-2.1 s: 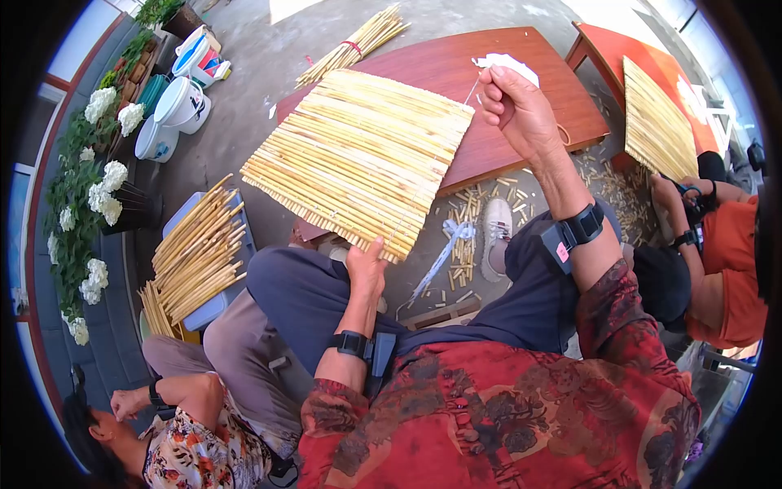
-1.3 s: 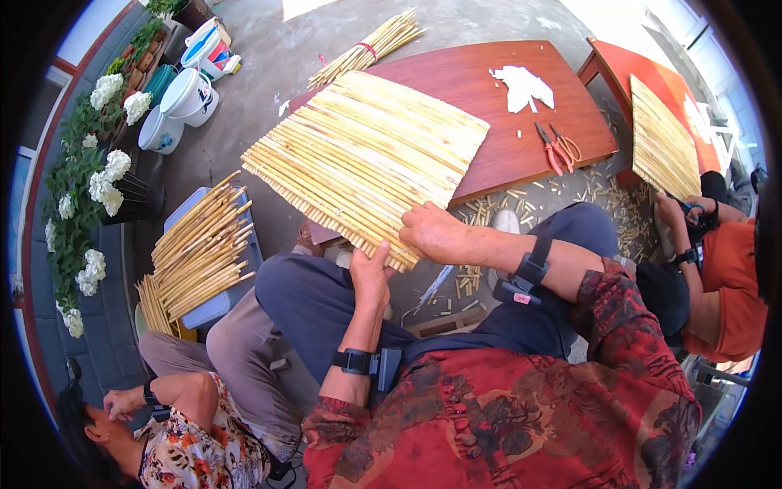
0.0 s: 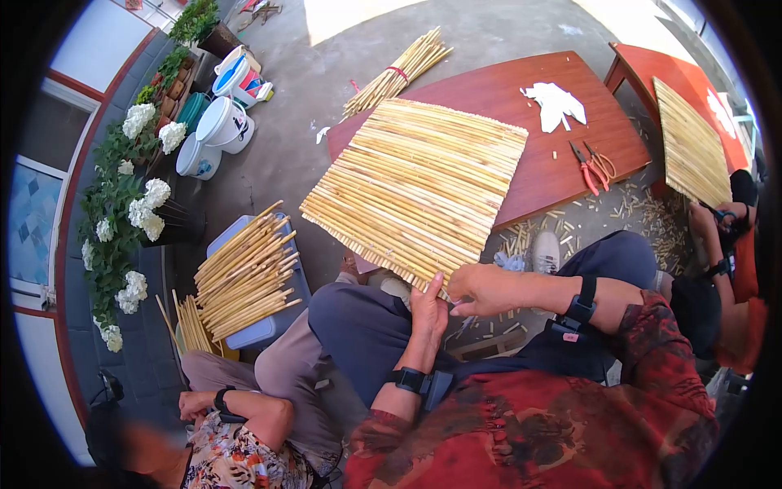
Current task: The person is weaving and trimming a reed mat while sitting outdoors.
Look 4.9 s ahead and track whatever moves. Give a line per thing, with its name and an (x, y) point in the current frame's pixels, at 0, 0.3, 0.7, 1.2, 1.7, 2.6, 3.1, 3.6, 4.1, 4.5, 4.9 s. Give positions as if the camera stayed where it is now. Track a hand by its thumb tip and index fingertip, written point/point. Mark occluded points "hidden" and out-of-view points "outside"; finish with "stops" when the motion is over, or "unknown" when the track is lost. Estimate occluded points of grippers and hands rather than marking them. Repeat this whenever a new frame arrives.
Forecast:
woven reed mat: (418, 189) (410, 191) (415, 187) (412, 183) (414, 185) (396, 230) (397, 234) (396, 233) (390, 231) stops
needle with white thread: (450, 302) hidden hidden hidden (498, 257) (541, 284) (512, 304) (513, 295) (520, 272) (487, 339) (414, 350)
left hand: (440, 277)/(431, 264) (437, 274)/(427, 261) (438, 276)/(431, 263) (432, 270)/(422, 257) (421, 272)/(410, 257) (352, 302)/(345, 275) (353, 316)/(348, 288) (365, 339)/(349, 316) (367, 339)/(352, 321) (362, 381)/(330, 363) (446, 384)/(450, 367)
right hand: (459, 312)/(462, 301) (442, 283)/(445, 285) (437, 293)/(438, 296) (441, 286)/(442, 282) (550, 242)/(551, 237) (647, 274)/(649, 266) (642, 307)/(642, 306) (658, 302)/(657, 303) (683, 269)/(683, 272) (584, 339)/(593, 331) (465, 386)/(467, 375)

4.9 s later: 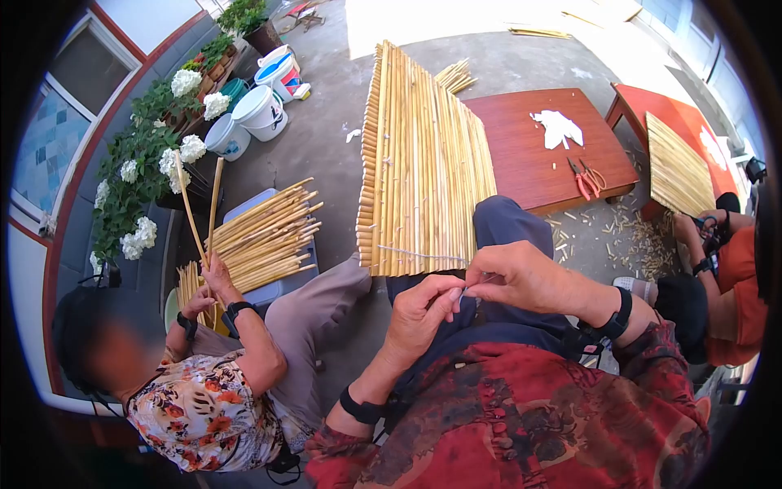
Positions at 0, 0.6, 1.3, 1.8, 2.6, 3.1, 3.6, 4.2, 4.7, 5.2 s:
woven reed mat: (422, 171) (422, 171) (410, 163) (405, 158) (408, 152) (462, 139) (509, 155) (515, 162) (519, 153) (519, 154)
needle with white thread: (434, 257) (420, 253) (388, 245) (383, 241) (388, 235) (481, 247) (544, 225) (569, 256) (566, 252) hidden
left hand: (457, 299)/(462, 282) (437, 290)/(442, 279) (405, 261)/(393, 245) (403, 259)/(394, 244) (410, 255)/(402, 240) (469, 248)/(445, 214) (521, 248)/(502, 201) (524, 253)/(510, 206) (526, 251)/(512, 202) (512, 251)/(505, 195)
right hand: (477, 291)/(479, 280) (447, 260)/(443, 260) (413, 251)/(398, 243) (409, 241)/(398, 238) (419, 231)/(405, 229) (490, 226)/(476, 216) (552, 232)/(540, 218) (571, 245)/(555, 228) (576, 247)/(559, 226) (564, 242)/(552, 222)

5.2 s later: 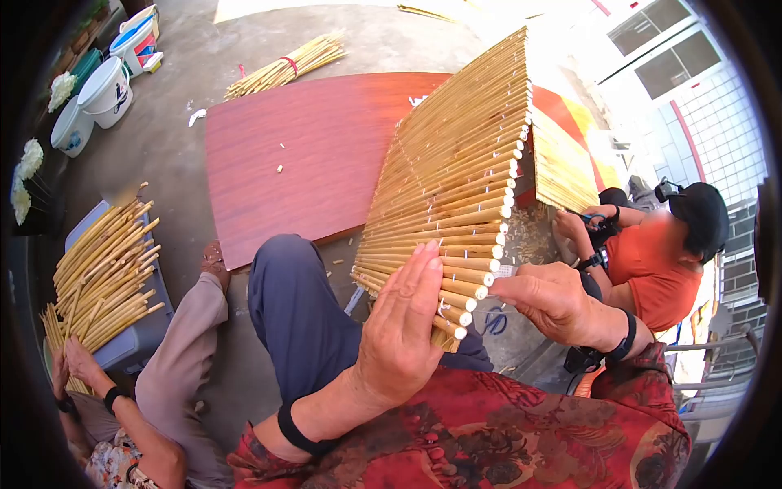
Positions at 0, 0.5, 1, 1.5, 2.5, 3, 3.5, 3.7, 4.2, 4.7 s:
woven reed mat: (450, 189) (456, 184) (456, 183) (451, 191) (462, 162) (463, 165) (474, 165) (472, 163) (467, 156) (418, 203)
needle with white thread: hidden hidden hidden hidden (483, 305) (481, 314) (504, 303) (494, 301) (505, 291) (464, 301)
left hand: (432, 314)/(436, 259) (424, 316)/(432, 258) (447, 311)/(438, 257) (441, 311)/(439, 256) (437, 282)/(436, 229) (443, 283)/(447, 228) (468, 286)/(467, 232) (468, 286)/(468, 233) (458, 273)/(466, 226) (405, 292)/(437, 263)
right hand: (503, 306)/(494, 289) (504, 308)/(484, 289) (502, 306)/(482, 287) (477, 310)/(474, 295) (494, 273)/(489, 274) (484, 264)/(475, 275) (513, 243)/(492, 258) (502, 239)/(489, 257) (512, 227)/(493, 256) (476, 260)/(455, 292)

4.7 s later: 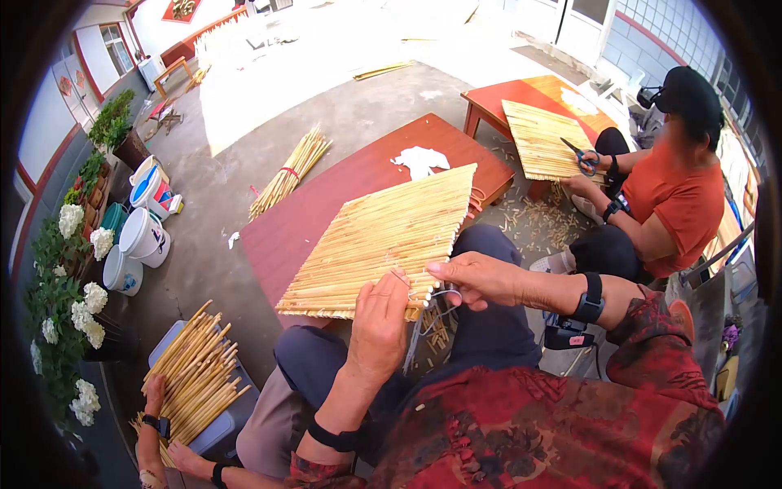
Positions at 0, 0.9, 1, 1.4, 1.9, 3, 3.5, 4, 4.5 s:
woven reed mat: (385, 244) (356, 255) (363, 247) (353, 247) (350, 255) (352, 239) stops
red-handled pliers: (472, 204) (472, 204) (472, 204) (460, 186) (456, 202) (417, 262) (416, 320) (407, 323) (398, 321)
left hand: (399, 309)/(407, 279) (357, 331)/(331, 317) (350, 334)/(331, 318) (344, 330)/(338, 321) (348, 327)/(345, 319) (360, 317)/(365, 316) (410, 334)/(417, 335) (418, 323)/(425, 320) (415, 323)/(421, 319)
right hand: (431, 267)/(439, 296) (385, 315)/(396, 323) (392, 317)/(401, 316) (468, 202)/(469, 203) (478, 204)/(479, 203) (427, 268)/(434, 276) (424, 314)/(432, 317) (424, 317)/(431, 319) (417, 316)/(425, 314)

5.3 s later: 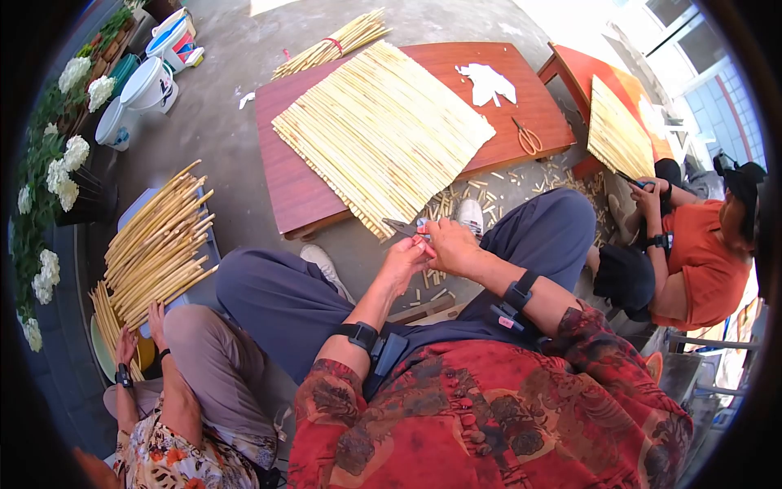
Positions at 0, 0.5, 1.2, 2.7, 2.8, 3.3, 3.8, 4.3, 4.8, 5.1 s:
needle with white thread: hidden hidden hidden (351, 210) (352, 207) (377, 201) (402, 205) (395, 188) (423, 166) (406, 216)
red-handled pliers: (412, 232) (409, 230) (401, 186) (514, 140) (509, 141) (502, 131) (511, 147) stops
left hand: (424, 242)/(431, 244) (390, 232)/(388, 228) (399, 226)/(399, 219) (351, 218)/(360, 217) (355, 217)/(364, 216) (383, 216)/(392, 215) (398, 225)/(402, 220) (386, 222)/(383, 211) stops
right hand: (428, 255)/(430, 232) (431, 246)/(433, 230) (417, 209)/(425, 189) (499, 153)/(506, 156) (499, 155)/(508, 155) (485, 144)/(491, 136) (401, 203)/(391, 210) (409, 149)/(397, 169) (442, 138)/(437, 147) (412, 213)/(409, 206)

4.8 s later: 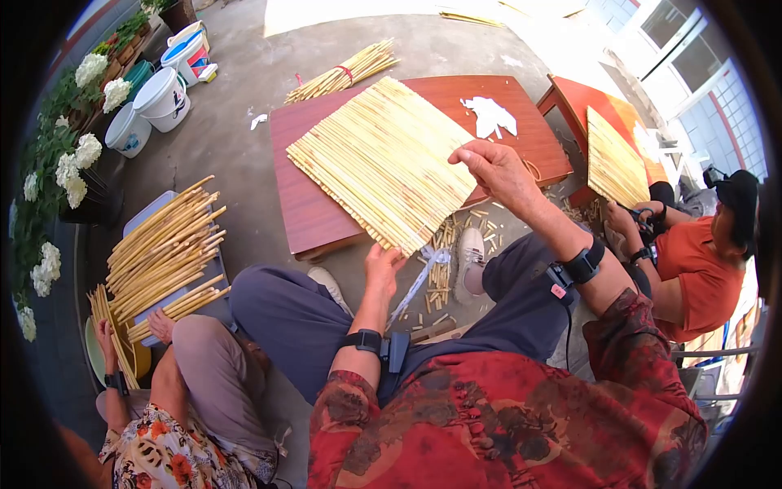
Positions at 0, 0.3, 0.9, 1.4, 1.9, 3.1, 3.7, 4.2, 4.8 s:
woven reed mat: (385, 161) (387, 161) (392, 163) (398, 163) (401, 161) (393, 164) (389, 171) (381, 164) (347, 147)
needle with white thread: (434, 196) (414, 242) (416, 257) (415, 284) (368, 238) (424, 251) (470, 244) (469, 232) (487, 228)
left hand: (396, 249)/(393, 239) (395, 251)/(393, 241) (405, 254)/(402, 250) (399, 252)/(397, 248) (386, 247)/(388, 239) (398, 256)/(392, 242) (386, 266)/(380, 255) (358, 245)/(345, 229) (330, 294)/(309, 269)
right hand: (452, 170)/(447, 179) (420, 239)/(417, 233) (419, 253)/(420, 256) (400, 272)/(409, 282) (374, 251)/(379, 252) (438, 237)/(440, 237) (515, 185)/(501, 189) (539, 177)/(534, 180) (591, 153)/(576, 139)

